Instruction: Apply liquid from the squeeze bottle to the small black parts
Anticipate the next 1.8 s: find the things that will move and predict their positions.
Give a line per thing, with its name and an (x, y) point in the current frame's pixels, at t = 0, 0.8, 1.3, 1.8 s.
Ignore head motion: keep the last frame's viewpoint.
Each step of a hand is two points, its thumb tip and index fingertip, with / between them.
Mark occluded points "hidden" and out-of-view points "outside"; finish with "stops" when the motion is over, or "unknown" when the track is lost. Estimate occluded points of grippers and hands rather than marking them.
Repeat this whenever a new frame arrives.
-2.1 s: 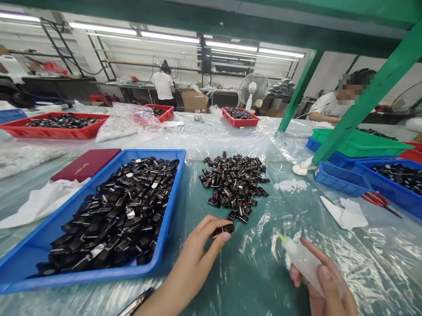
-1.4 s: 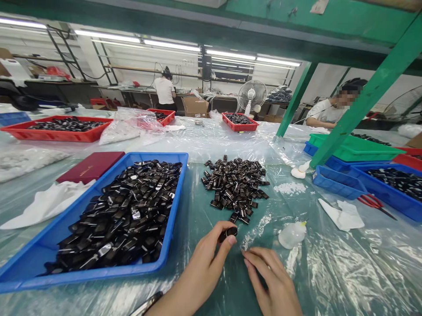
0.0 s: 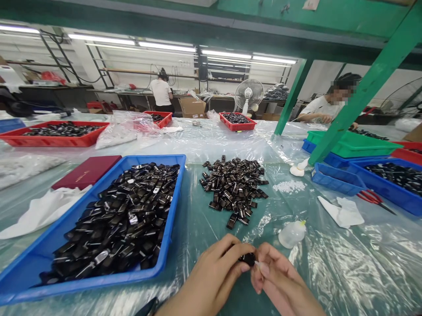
left hand: (245, 261)/(261, 256) (246, 263)/(257, 255) (253, 285)/(260, 275) (226, 238)/(239, 217)
right hand: (263, 258)/(261, 267) (260, 260)/(257, 262) (264, 284)/(263, 282) (294, 231)/(300, 218)

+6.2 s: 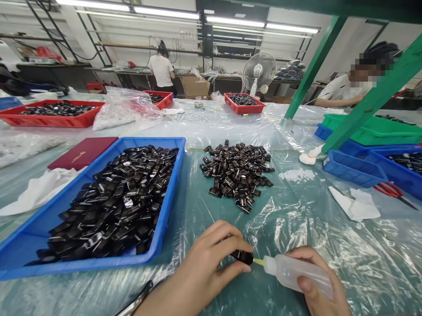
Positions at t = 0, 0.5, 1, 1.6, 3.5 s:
small black plastic part: (243, 256) (243, 255) (248, 247) (246, 247) (226, 217)
left hand: (252, 268)/(256, 257) (252, 268)/(255, 248) (239, 247)/(260, 248) (242, 250)/(255, 242) (222, 221)/(232, 212)

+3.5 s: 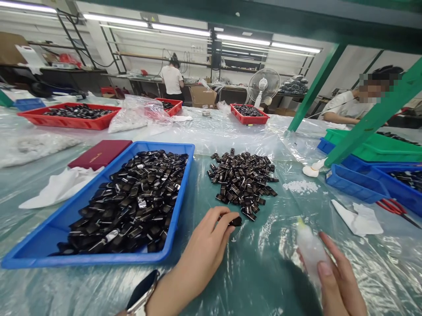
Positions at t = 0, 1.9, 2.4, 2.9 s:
small black plastic part: (235, 221) (246, 238) (259, 263) hidden
left hand: (231, 225)/(241, 217) (169, 219)/(172, 207) (251, 263)/(270, 258) (222, 223)/(239, 204)

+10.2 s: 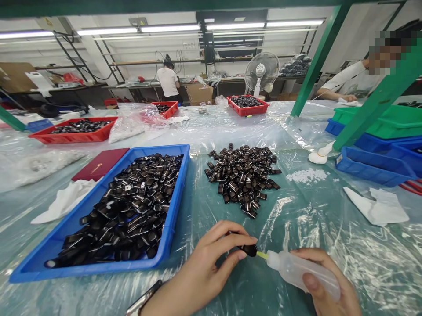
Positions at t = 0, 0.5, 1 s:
small black plastic part: (249, 249) (249, 250) (235, 231)
left hand: (242, 251)/(264, 240) (242, 251)/(261, 244) (232, 234)/(245, 228)

